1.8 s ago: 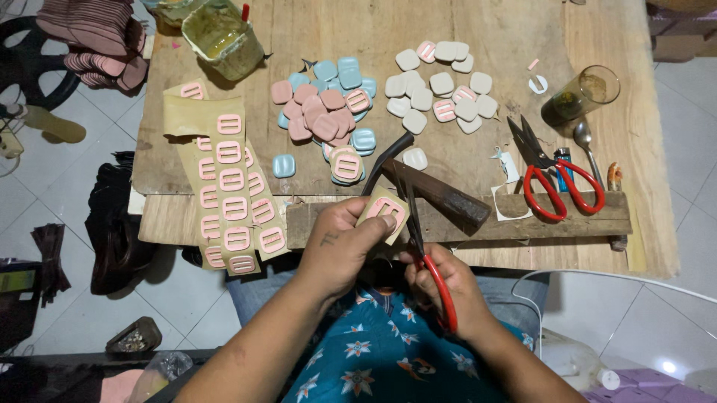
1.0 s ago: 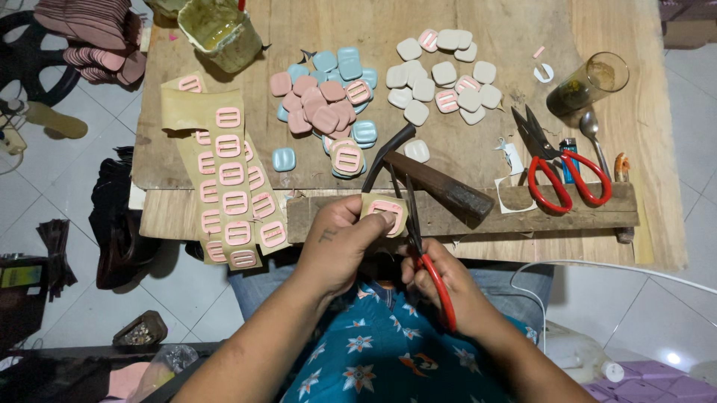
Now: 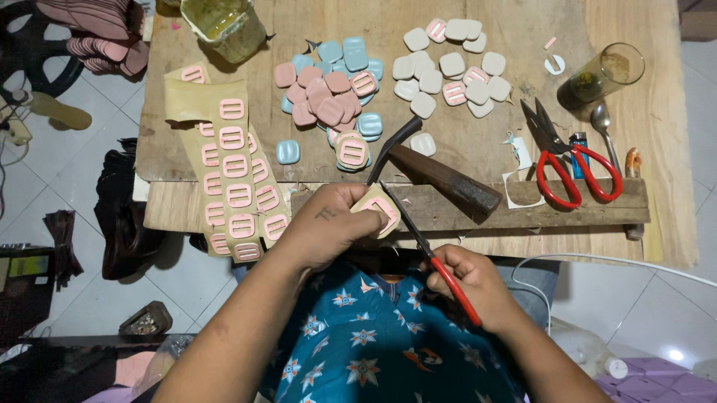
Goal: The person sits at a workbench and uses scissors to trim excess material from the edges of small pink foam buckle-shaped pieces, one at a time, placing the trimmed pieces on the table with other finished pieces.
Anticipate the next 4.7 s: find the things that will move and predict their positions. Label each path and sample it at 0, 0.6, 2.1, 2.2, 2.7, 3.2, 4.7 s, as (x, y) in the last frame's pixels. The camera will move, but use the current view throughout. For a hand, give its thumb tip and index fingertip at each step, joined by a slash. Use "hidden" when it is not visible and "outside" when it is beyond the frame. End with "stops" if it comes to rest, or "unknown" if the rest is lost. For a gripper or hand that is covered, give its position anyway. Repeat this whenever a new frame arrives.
red-handled scissors: (431, 256) (421, 258) (426, 263) (425, 263) (423, 256) (425, 258) (409, 286)
pink buckle piece on tan backing: (378, 213) (379, 208) (375, 213) (373, 208) (386, 222) (381, 225) (353, 158)
left hand: (382, 219)/(390, 213) (390, 213)/(390, 204) (386, 215)/(390, 207) (381, 207)/(384, 199) (395, 226)/(399, 222) (391, 227)/(396, 223) (334, 203)/(344, 196)
right hand: (426, 280)/(424, 270) (413, 279)/(408, 262) (423, 285)/(418, 274) (422, 283)/(408, 267) (421, 273)/(402, 257) (422, 278)/(409, 264) (435, 306)/(390, 306)

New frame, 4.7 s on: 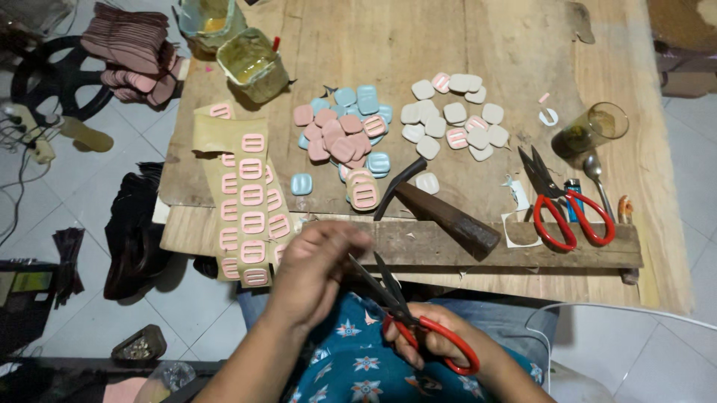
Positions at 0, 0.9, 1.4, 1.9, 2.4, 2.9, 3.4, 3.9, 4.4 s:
red-handled scissors: (410, 319) (414, 307) (417, 300) (430, 305) (437, 247) (437, 254) (437, 286) (415, 309) (412, 304)
wide-ended tan sheet of pink buckles: (250, 188) (249, 198) (234, 195) (316, 205) (339, 222) (311, 215) (317, 201) (338, 229) (343, 233)
narrow tan strip of pink buckles: (274, 204) (274, 204) (264, 213) (358, 226) (383, 256) (375, 246) (407, 254) stops
left hand: (342, 234)/(351, 228) (279, 254)/(241, 227) (240, 215)/(222, 190) (338, 240)/(338, 195) (358, 277)/(358, 234) (314, 257)/(307, 221) (318, 240)/(318, 204) (343, 272)/(361, 221) (346, 286)/(369, 235)
right hand: (435, 340)/(391, 338) (431, 326)/(396, 322) (426, 320)/(399, 314) (438, 333)/(411, 310) (416, 275)/(409, 254) (406, 277)/(421, 253) (432, 308)/(423, 282) (414, 338)/(410, 317) (414, 333)/(401, 309)

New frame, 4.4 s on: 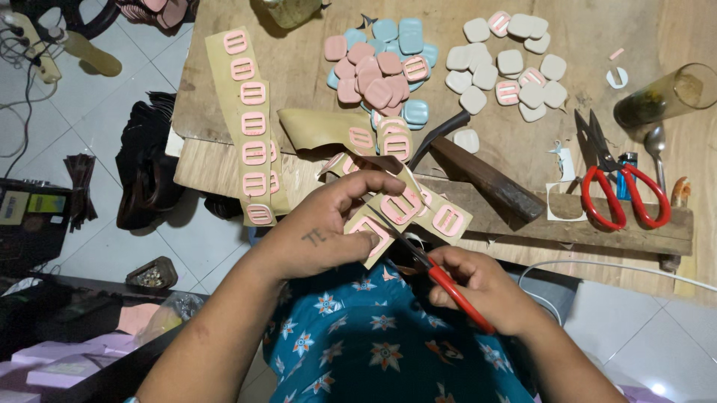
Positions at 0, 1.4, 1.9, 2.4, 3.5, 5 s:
red-handled scissors: (431, 268) (432, 265) (427, 259) (431, 260) (413, 290) (437, 221)
wide-ended tan sheet of pink buckles: (379, 185) (374, 157) (374, 157) (374, 157) (376, 179) (380, 182)
pink buckle piece on tan backing: hidden (377, 214) (384, 220) (384, 224) (397, 146) (397, 146)
left hand: (372, 242)/(401, 191) (375, 221)/(369, 174) (382, 228)/(380, 188) (385, 231)/(381, 190) (359, 172)/(366, 177) (387, 229)/(404, 203)
right hand: (431, 296)/(419, 271) (434, 289)/(411, 271) (421, 283)/(411, 262) (434, 280)/(415, 267) (422, 312)/(428, 304) (422, 250)/(438, 227)

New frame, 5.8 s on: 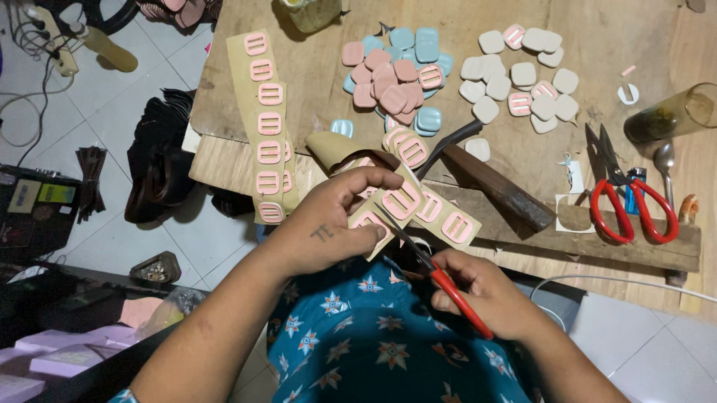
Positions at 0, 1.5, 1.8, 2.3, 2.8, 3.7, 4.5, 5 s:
red-handled scissors: (435, 271) (442, 267) (444, 267) (441, 270) (436, 270) (443, 260) (444, 299) (405, 223)
wide-ended tan sheet of pink buckles: (387, 190) (381, 153) (381, 156) (399, 189) (399, 192) (406, 170) (370, 165) (383, 134)
left hand: (380, 233)/(398, 184) (367, 171)/(368, 145) (364, 177)/(372, 144) (381, 227)/(405, 177) (381, 233)/(405, 183) (382, 209)/(383, 169) (373, 172)/(388, 156) (392, 183)/(374, 116)
right hand: (430, 300)/(426, 279) (440, 287)/(427, 275) (441, 290)/(430, 271) (438, 296)/(436, 280) (432, 296)/(434, 284) (440, 281)/(440, 278) (444, 332)/(427, 301) (427, 246)/(416, 230)

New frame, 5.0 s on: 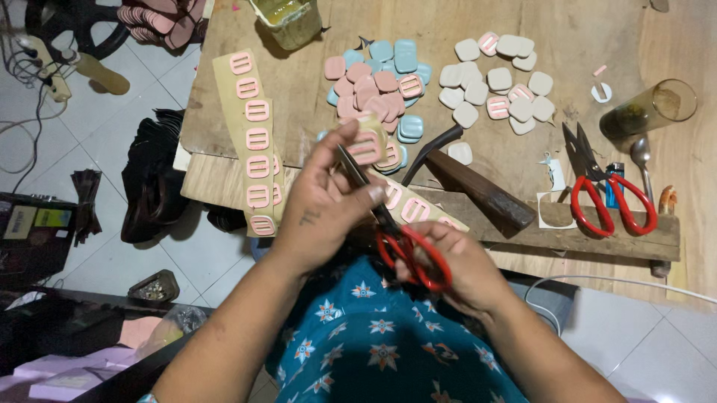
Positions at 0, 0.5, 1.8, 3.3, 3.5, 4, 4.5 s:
red-handled scissors: (392, 228) (407, 170) (459, 248) (459, 255) (454, 252) stops
wide-ended tan sheet of pink buckles: (365, 143) (362, 86) (428, 156) (426, 167) (426, 164) (368, 159) (382, 149)
left hand: (376, 190)/(356, 127) (394, 133)/(355, 69) (404, 200)/(427, 142) (398, 214)/(424, 154) (398, 211)/(420, 150) (367, 192)/(365, 149) (357, 165)/(361, 138)
right hand: (416, 249)/(405, 235) (411, 224)/(440, 175) (459, 285)/(454, 255) (465, 274)/(455, 266) (453, 280)/(452, 268) (448, 281)/(448, 254) (449, 285)/(448, 254)

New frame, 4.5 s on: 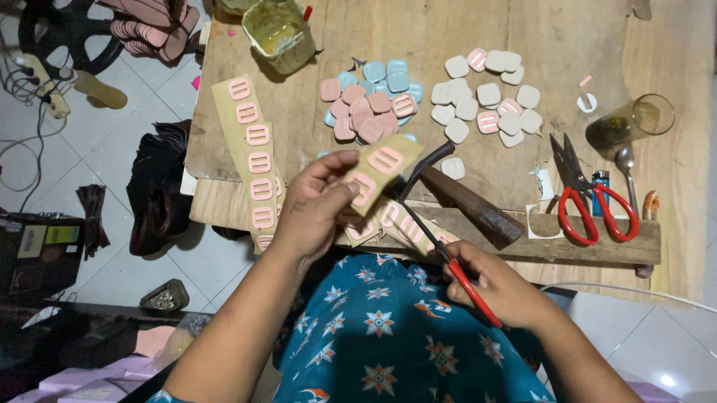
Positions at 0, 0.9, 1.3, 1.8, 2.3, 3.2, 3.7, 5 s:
red-handled scissors: (450, 262) (451, 266) (455, 268) (446, 263) (457, 250) (438, 245) (437, 251) (447, 261)
wide-ended tan sheet of pink buckles: (379, 170) (418, 196) (415, 193) (365, 166) (358, 154) (366, 173) (382, 174) (391, 168)
left hand: (356, 187)/(359, 160) (389, 235)/(403, 181) (389, 237)/(402, 181) (360, 225)/(366, 179) (358, 182)/(343, 152) (359, 196)/(355, 182) (372, 188)/(365, 161) (381, 175)/(379, 151)
right hand: (448, 293)/(445, 263) (448, 303)/(449, 278) (449, 292)/(449, 283) (440, 294)/(451, 281) (455, 273)/(447, 262) (432, 265)/(422, 250) (429, 271)/(424, 258) (441, 284)/(437, 273)

